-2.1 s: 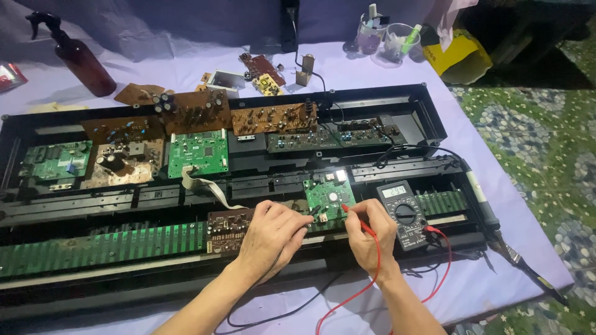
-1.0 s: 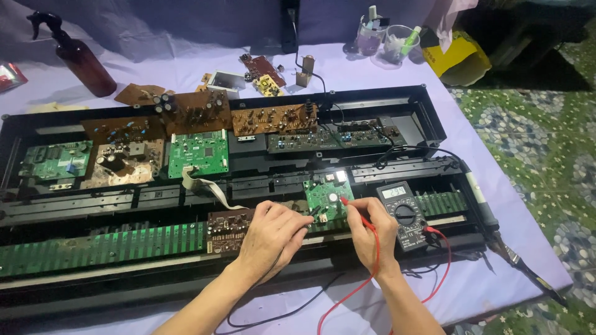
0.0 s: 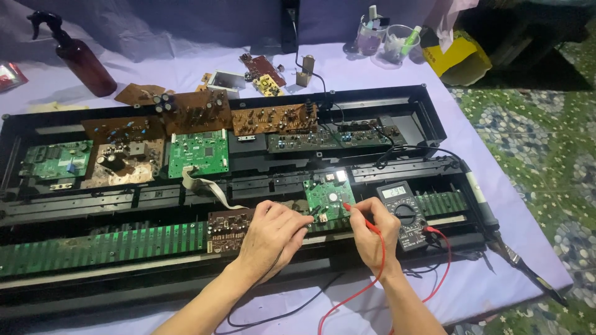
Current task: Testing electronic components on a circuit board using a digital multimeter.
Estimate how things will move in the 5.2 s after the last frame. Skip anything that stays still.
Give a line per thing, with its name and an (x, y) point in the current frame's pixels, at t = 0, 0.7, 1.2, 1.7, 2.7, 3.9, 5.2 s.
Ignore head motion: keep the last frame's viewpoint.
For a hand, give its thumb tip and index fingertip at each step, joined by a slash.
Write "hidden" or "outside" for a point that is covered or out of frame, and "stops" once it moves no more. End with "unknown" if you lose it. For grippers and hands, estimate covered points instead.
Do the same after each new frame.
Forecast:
right hand: (355, 210)/(353, 216) (352, 211)/(351, 219) (347, 213)/(345, 220) (345, 214)/(344, 222) (345, 213)/(344, 217) (342, 215)/(342, 219) (342, 217)/(339, 218)

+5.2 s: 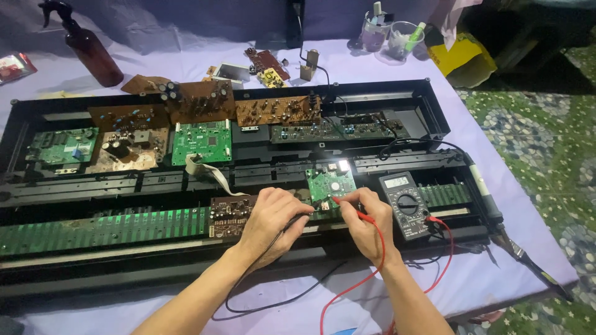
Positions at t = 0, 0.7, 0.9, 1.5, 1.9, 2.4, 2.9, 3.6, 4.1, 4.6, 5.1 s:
right hand: (344, 203)/(341, 205) (342, 201)/(339, 202) (341, 201)/(339, 200) (341, 200)/(337, 198) (344, 201)/(341, 201) (343, 200)/(341, 199) (341, 200)/(341, 198) (345, 201)/(344, 202) (354, 198)/(351, 201) (356, 197)/(354, 201) (351, 194)/(350, 194)

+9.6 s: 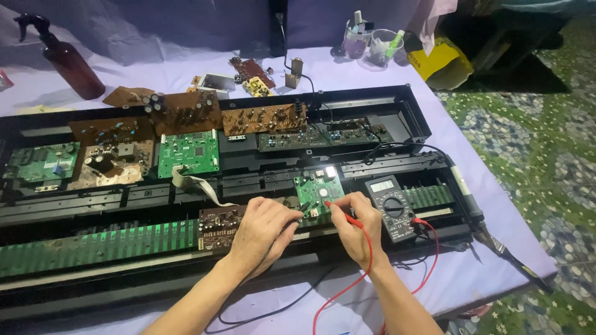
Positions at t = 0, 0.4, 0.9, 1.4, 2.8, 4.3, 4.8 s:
red multimeter probe: (344, 215) (346, 214) (350, 205) (359, 195) stops
right hand: (334, 206)/(333, 209) (337, 205)/(335, 207) (338, 203)/(339, 197) (351, 192)/(348, 196) (348, 190)/(346, 195) (353, 190)/(351, 195) (348, 190)/(347, 194)

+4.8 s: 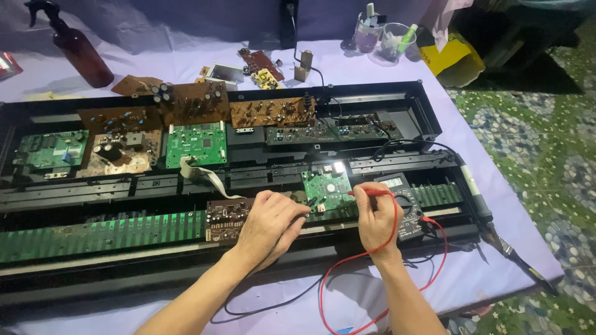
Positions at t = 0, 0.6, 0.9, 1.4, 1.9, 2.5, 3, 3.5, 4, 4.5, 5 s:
red multimeter probe: (369, 193) (363, 195) (359, 195) (360, 198) (358, 197) (361, 199) (359, 201) (356, 202) (352, 202) stops
right hand: (357, 186)/(356, 191) (348, 189)/(348, 192) (347, 189)/(343, 191) (352, 189)/(344, 192) (349, 190)/(341, 190) (352, 191)/(345, 195) (351, 194)/(343, 197) (345, 194)/(337, 197) (340, 195)/(334, 197) (343, 198)/(336, 201) (340, 200)/(333, 203)

